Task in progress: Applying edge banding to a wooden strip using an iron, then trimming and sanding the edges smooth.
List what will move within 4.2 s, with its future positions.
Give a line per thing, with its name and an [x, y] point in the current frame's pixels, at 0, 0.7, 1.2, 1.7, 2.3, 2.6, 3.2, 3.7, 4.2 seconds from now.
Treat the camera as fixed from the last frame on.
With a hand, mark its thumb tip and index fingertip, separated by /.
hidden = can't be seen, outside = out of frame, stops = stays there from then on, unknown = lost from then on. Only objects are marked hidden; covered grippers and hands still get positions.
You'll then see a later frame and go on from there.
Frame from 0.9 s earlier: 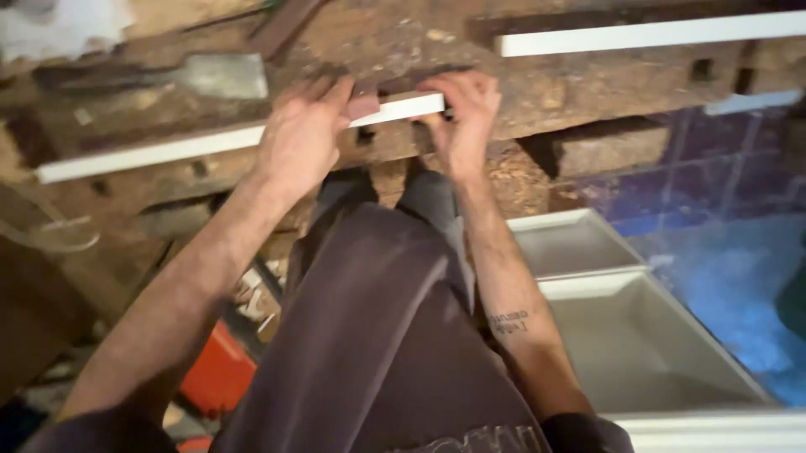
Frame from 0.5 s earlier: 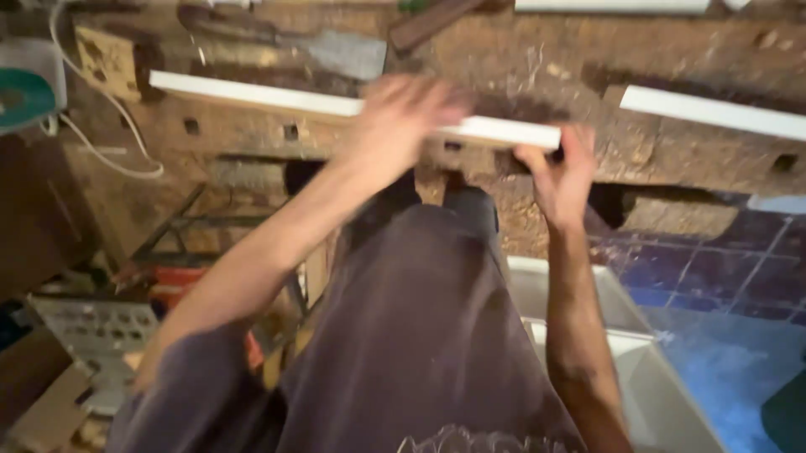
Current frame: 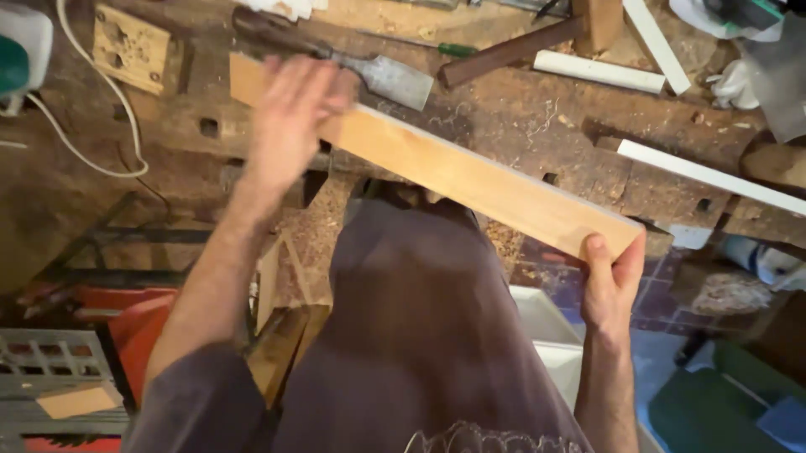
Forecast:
long wooden strip with white edge banding: [438, 166] [421, 162] [417, 163] [435, 170] [457, 178] [454, 185] [447, 179] [444, 177] [452, 190]
reddish-brown sanding block: [332, 91] [517, 184] [651, 222] [648, 213] [376, 133] [404, 161] [227, 94] [210, 88] [331, 134]
left hand: [336, 100]/[337, 67] [474, 176]/[513, 155] [587, 241]/[661, 191] [594, 234]/[653, 202] [396, 146]/[399, 128] [375, 155]/[384, 128] [262, 121]/[255, 97] [226, 102]/[214, 96] [326, 123]/[305, 141]
right hand: [600, 235]/[607, 221] [597, 244]/[627, 224] [562, 256]/[643, 210] [586, 248]/[640, 222] [597, 258]/[662, 238] [584, 264]/[643, 251] [574, 270]/[646, 259] [563, 275]/[632, 253] [558, 274]/[609, 248]

